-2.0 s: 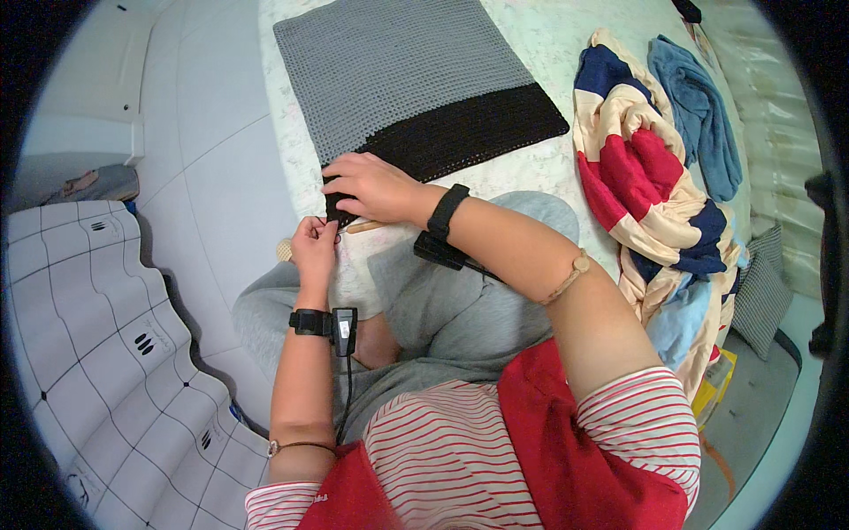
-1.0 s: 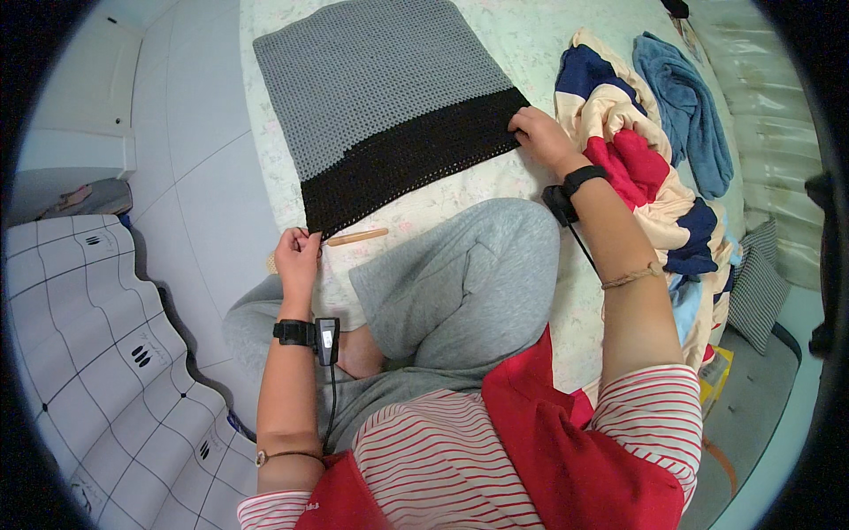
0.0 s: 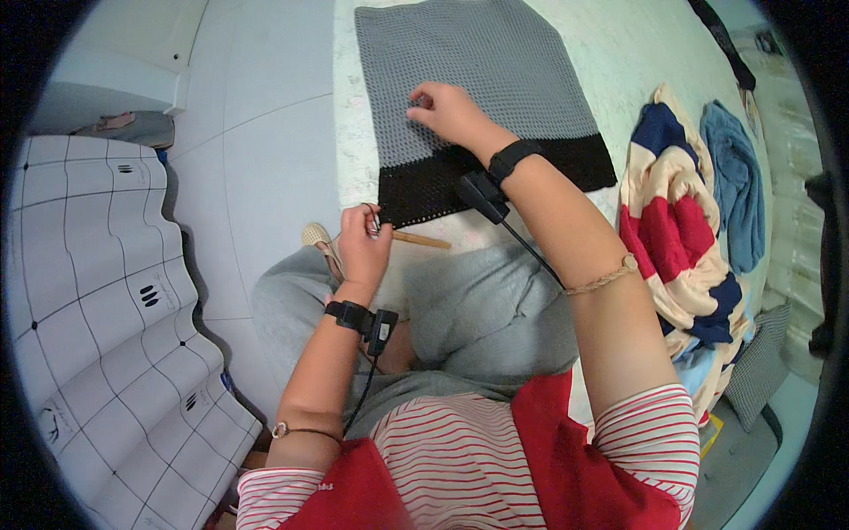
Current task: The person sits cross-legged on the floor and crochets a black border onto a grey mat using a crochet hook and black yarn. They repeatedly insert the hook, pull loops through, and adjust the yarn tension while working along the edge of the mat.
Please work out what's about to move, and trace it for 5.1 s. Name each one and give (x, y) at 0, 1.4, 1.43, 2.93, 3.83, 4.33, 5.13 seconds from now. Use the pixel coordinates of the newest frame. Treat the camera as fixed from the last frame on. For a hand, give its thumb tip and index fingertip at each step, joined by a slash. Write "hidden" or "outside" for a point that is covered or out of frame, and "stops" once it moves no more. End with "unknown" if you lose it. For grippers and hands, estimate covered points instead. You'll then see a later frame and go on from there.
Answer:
grey and black crocheted mat: (484, 95) (460, 88) (459, 89) (475, 111) (462, 108) (468, 105) (471, 102)
left hand: (386, 224)/(376, 210) (393, 229)/(384, 225) (390, 223)/(382, 222) (382, 199)/(373, 206) (374, 197)/(374, 209) (370, 185)/(375, 195) (365, 161)/(366, 186)
right hand: (411, 116)/(415, 101) (362, 55)/(361, 48) (368, 55)/(366, 47) (603, 154)/(605, 157) (533, 17)/(538, 31) (550, 59)/(562, 36) (591, 125)/(597, 130)

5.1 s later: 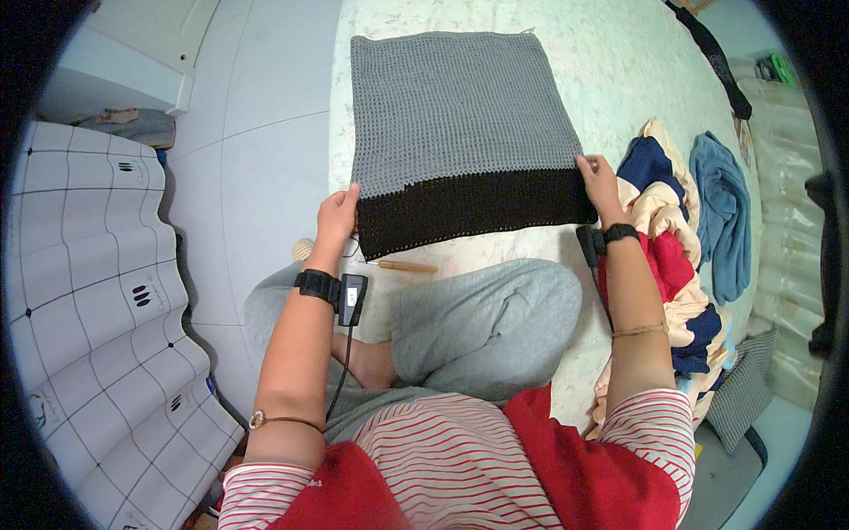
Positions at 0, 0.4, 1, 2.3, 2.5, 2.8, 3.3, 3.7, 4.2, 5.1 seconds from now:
grey and black crocheted mat: (462, 132) (464, 132) (457, 138) (462, 167) stops
wooden-handled crochet hook: (405, 266) (405, 266) (405, 266) (389, 264) (387, 262) (387, 263) (392, 263) (393, 265) (392, 260) (388, 258)
black yarn strand: (353, 250) (353, 250) (367, 270) (364, 267) (366, 267) (364, 268) (366, 268) (370, 272) (372, 272) (349, 285)
left hand: (356, 187)/(355, 211) (365, 203)/(365, 217) (373, 241)/(368, 235) (367, 247)/(367, 241) (364, 250)/(366, 242) (365, 247)/(367, 242) (362, 253)/(364, 245) (374, 267)/(370, 249) (377, 270)/(374, 260) (290, 276)/(286, 262)
right hand: (579, 159)/(585, 162) (582, 189)/(587, 193) (514, 204)/(514, 185) (397, 265)/(394, 256) (393, 267)/(382, 256) (390, 269)/(377, 259) (403, 251)/(399, 244) (401, 266)/(398, 259) (398, 265)/(396, 259) (394, 260)/(390, 251)

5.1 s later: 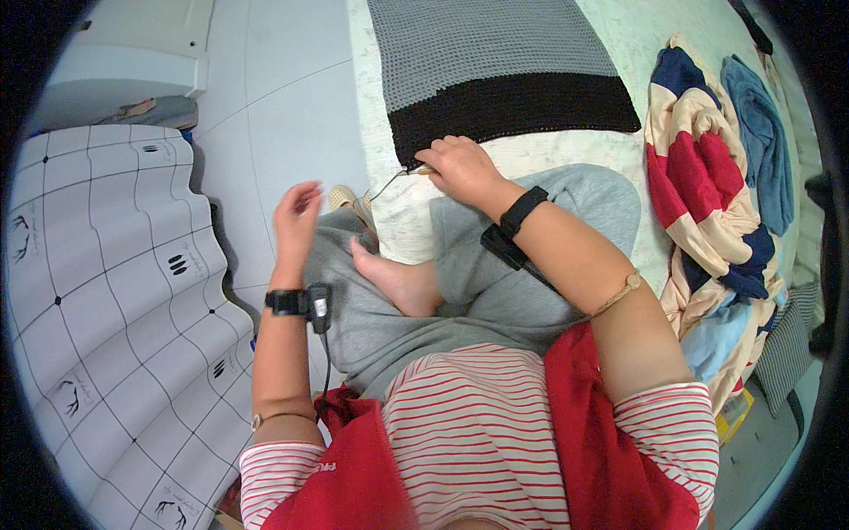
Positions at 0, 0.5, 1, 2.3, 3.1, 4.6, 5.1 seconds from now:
grey and black crocheted mat: (494, 66) (492, 70) (491, 72) (486, 228) (455, 262) (469, 256) (469, 255)
wooden-handled crochet hook: (426, 170) (425, 166) (437, 165) hidden (468, 291) (570, 251) (573, 257)
black yarn strand: (385, 187) (385, 187) (385, 187) hidden hidden (486, 261) (470, 274)
left hand: (323, 199)/(319, 186) (398, 164)/(408, 162) (403, 152)/(408, 144) outside (434, 286)/(436, 277) (466, 280)/(466, 276) (437, 287)/(433, 287)
right hand: (432, 171)/(427, 162) (431, 165)/(428, 167) (440, 166)/(434, 161) outside/(686, 508) (488, 296)/(487, 266) (532, 249)/(507, 212) (540, 256)/(510, 220)

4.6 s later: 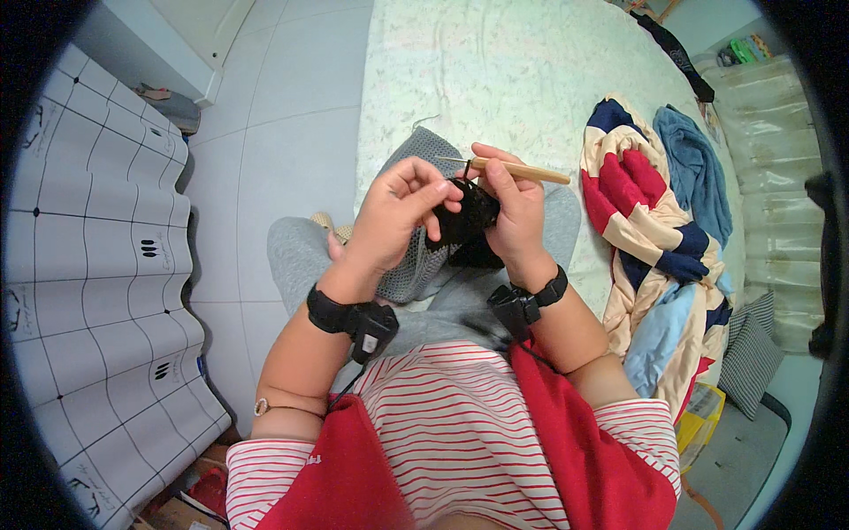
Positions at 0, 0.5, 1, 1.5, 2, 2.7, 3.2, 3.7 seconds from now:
grey and black crocheted mat: (438, 225) (438, 228) (439, 230) (443, 222) (457, 185) (450, 204) (461, 209) (458, 212)
wooden-handled crochet hook: (515, 168) (516, 168) (519, 171) (536, 161) (581, 109) (542, 142) (538, 152) (542, 159)
black yarn strand: (459, 178) (449, 178) (449, 185) (446, 162) (357, 152) (466, 154) (469, 135) (474, 142)
left hand: (446, 182)/(445, 185) (429, 171)/(424, 179) (437, 189)/(433, 178) (392, 149)/(428, 134) (192, 227)/(203, 206) (429, 169)/(432, 115) (386, 91)/(439, 62) (473, 159)/(474, 121)
right hand: (490, 162)/(473, 147) (495, 162)/(475, 150) (494, 168)/(478, 157) (513, 153)/(500, 140) (567, 97)/(551, 82) (518, 133)/(503, 118) (515, 143)/(502, 128) (516, 150)/(506, 134)

